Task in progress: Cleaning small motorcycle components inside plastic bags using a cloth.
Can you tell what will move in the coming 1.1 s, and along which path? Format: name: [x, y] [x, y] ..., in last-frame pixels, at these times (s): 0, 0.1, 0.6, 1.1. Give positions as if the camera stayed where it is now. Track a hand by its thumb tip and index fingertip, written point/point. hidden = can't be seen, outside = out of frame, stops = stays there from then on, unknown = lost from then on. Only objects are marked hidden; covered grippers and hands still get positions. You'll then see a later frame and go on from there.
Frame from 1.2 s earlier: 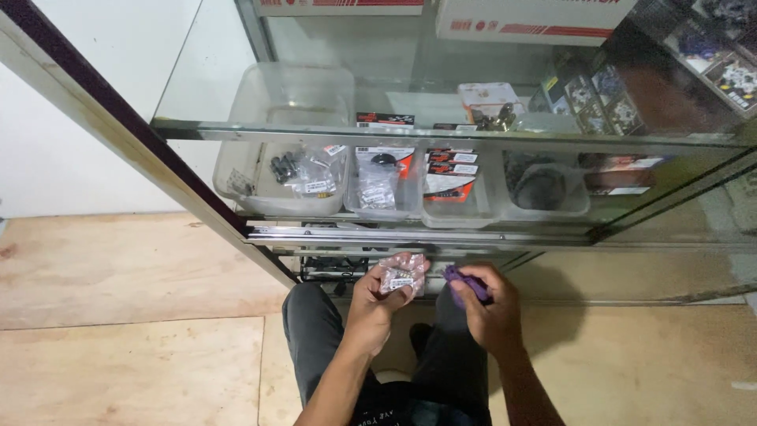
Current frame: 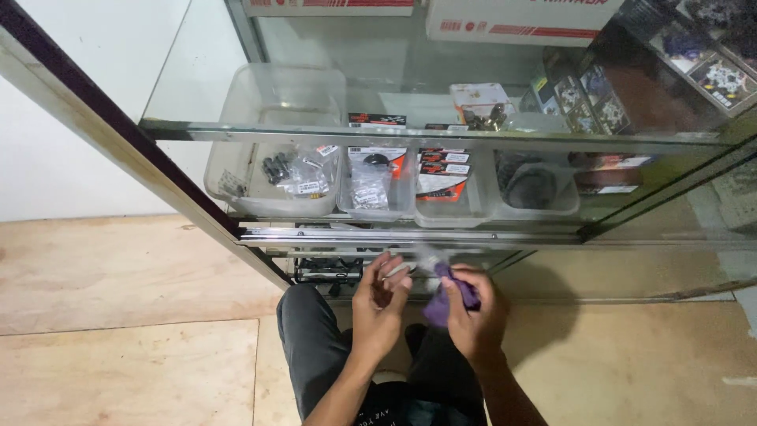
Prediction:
purple cloth: [448, 296] [444, 291] [437, 313] [429, 319]
left hand: [407, 286]/[392, 255] [392, 277]/[395, 255] [378, 268]/[403, 258] [369, 263]/[397, 254]
right hand: [444, 284]/[455, 275] [443, 288]/[448, 284] [426, 303]/[426, 291] [426, 310]/[415, 292]

